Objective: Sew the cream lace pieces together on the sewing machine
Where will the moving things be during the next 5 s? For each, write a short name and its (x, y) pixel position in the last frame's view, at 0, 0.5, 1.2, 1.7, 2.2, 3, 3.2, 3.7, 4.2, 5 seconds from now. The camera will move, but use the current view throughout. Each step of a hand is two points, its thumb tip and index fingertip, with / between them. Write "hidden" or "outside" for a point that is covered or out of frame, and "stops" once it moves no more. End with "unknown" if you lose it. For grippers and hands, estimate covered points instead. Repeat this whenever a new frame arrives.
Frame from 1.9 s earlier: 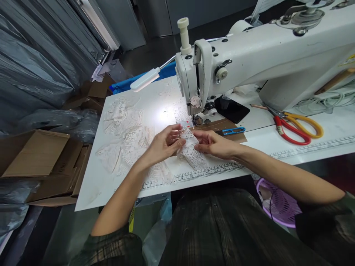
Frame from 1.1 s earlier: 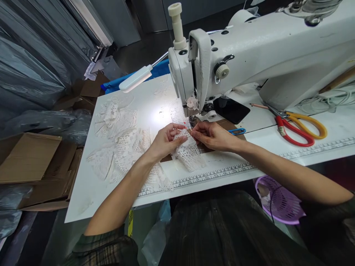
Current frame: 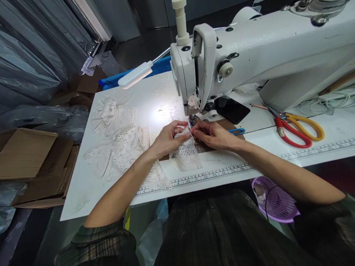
cream lace piece: (186, 151) (186, 149) (187, 149) (186, 152) (187, 154) (187, 151) (188, 147) (182, 142) (182, 144) (195, 146)
left hand: (193, 137)/(189, 127) (191, 135)/(187, 127) (191, 137)/(188, 126) (192, 138)/(188, 129) (192, 140)/(189, 130) (186, 135)/(185, 130) (207, 159)/(191, 150) (183, 152)/(184, 148) (179, 153)/(176, 154) (189, 160)/(185, 163)
right hand: (191, 133)/(194, 138) (192, 133)/(197, 137) (193, 130)/(197, 136) (192, 136)/(194, 138) (196, 130)/(200, 133) (198, 132)/(201, 134) (193, 132)/(199, 135) (213, 129)/(212, 129) (198, 139)/(198, 140) (206, 131)/(210, 135)

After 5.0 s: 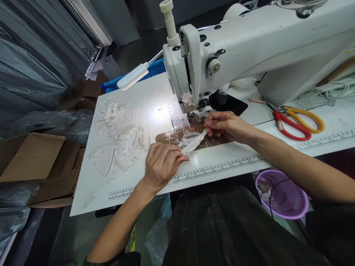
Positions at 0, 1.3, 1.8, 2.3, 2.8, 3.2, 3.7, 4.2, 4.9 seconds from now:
cream lace piece: (192, 142) (191, 151) (186, 148) (181, 142) (186, 144) (180, 142) (182, 143) (172, 136) (182, 140)
left hand: (187, 155)/(182, 158) (188, 138)/(182, 131) (184, 139)/(180, 134) (173, 129)/(170, 127) (180, 133)/(178, 137) (185, 137)/(182, 136) (192, 152)/(188, 147) (190, 146)/(190, 147) (188, 141)/(185, 131)
right hand: (203, 127)/(207, 131) (203, 137)/(204, 137) (191, 136)/(195, 141) (190, 134)/(193, 137) (180, 130)/(186, 131) (187, 118)/(193, 125) (260, 99)/(264, 102) (196, 153)/(189, 157) (245, 160)/(244, 154)

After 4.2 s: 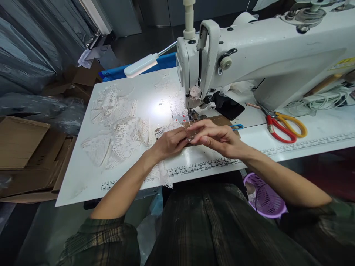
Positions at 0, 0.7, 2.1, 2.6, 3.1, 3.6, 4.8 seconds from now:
cream lace piece: (173, 130) (183, 134) (181, 134) (183, 143) (184, 141) (186, 140) (188, 133)
left hand: (190, 141)/(190, 142) (189, 136)/(186, 126) (178, 132)/(183, 122) (187, 140)/(188, 134) (184, 137)/(187, 129) (188, 134)/(187, 126) (187, 128)/(191, 120)
right hand: (199, 143)/(192, 148) (243, 153)/(241, 149) unknown

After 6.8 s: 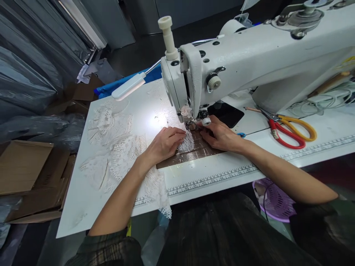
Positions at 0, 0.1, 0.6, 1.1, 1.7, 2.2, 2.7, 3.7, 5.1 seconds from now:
cream lace piece: (186, 139) (186, 138) (186, 138) (185, 136) (183, 132) (183, 131) (178, 127) (176, 122) (170, 125)
left hand: (183, 140)/(186, 138) (184, 142)/(186, 140) (185, 142)/(188, 139) (186, 147)/(187, 148) (186, 147)/(188, 149) (190, 154)/(191, 150) (189, 154)/(191, 147) (190, 148)/(188, 136) (170, 132)/(171, 121)
right hand: (201, 134)/(197, 132) (201, 134)/(197, 132) (201, 135)/(196, 133) (195, 153)/(191, 149) (198, 141)/(190, 137) (199, 143)/(190, 142) (198, 142)/(189, 139) (197, 139)/(189, 136) (204, 133)/(200, 129)

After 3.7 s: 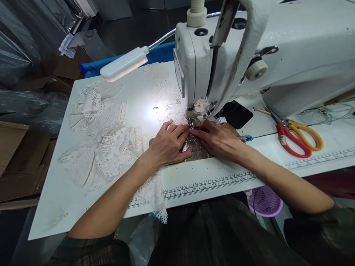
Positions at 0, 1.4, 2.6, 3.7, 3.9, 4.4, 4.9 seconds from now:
cream lace piece: (177, 116) (170, 121) stops
cream lace piece: (153, 193) (153, 193) (184, 161) (177, 159) (179, 172) (174, 169) (164, 155)
blue thread snips: (245, 138) hidden hidden (234, 141) (220, 141) (188, 147) (259, 140)
left hand: (192, 147)/(190, 133) (173, 128)/(174, 114) (128, 150)/(134, 141) (165, 148)/(166, 136) (176, 158)/(171, 137) (182, 168)/(179, 140) (213, 190)/(204, 147)
right hand: (200, 138)/(191, 133) (209, 132)/(205, 127) (219, 175)/(208, 165) (238, 152)/(240, 151) (218, 152)/(218, 149) (180, 155)/(189, 161) (209, 188)/(206, 181)

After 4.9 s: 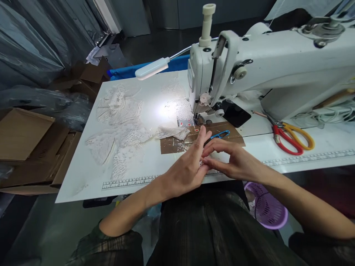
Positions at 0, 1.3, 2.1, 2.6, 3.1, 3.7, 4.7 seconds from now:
cream lace piece: (174, 134) (183, 136) (192, 147) stops
left hand: (210, 166)/(205, 126) (196, 148)/(189, 148) (200, 141)/(195, 131) (199, 144)/(196, 133) stops
right hand: (207, 162)/(206, 160) (217, 138)/(211, 137) (200, 142)/(200, 143) (203, 138)/(202, 136) (201, 145)/(201, 144) (203, 138)/(202, 137) (201, 145)/(200, 144)

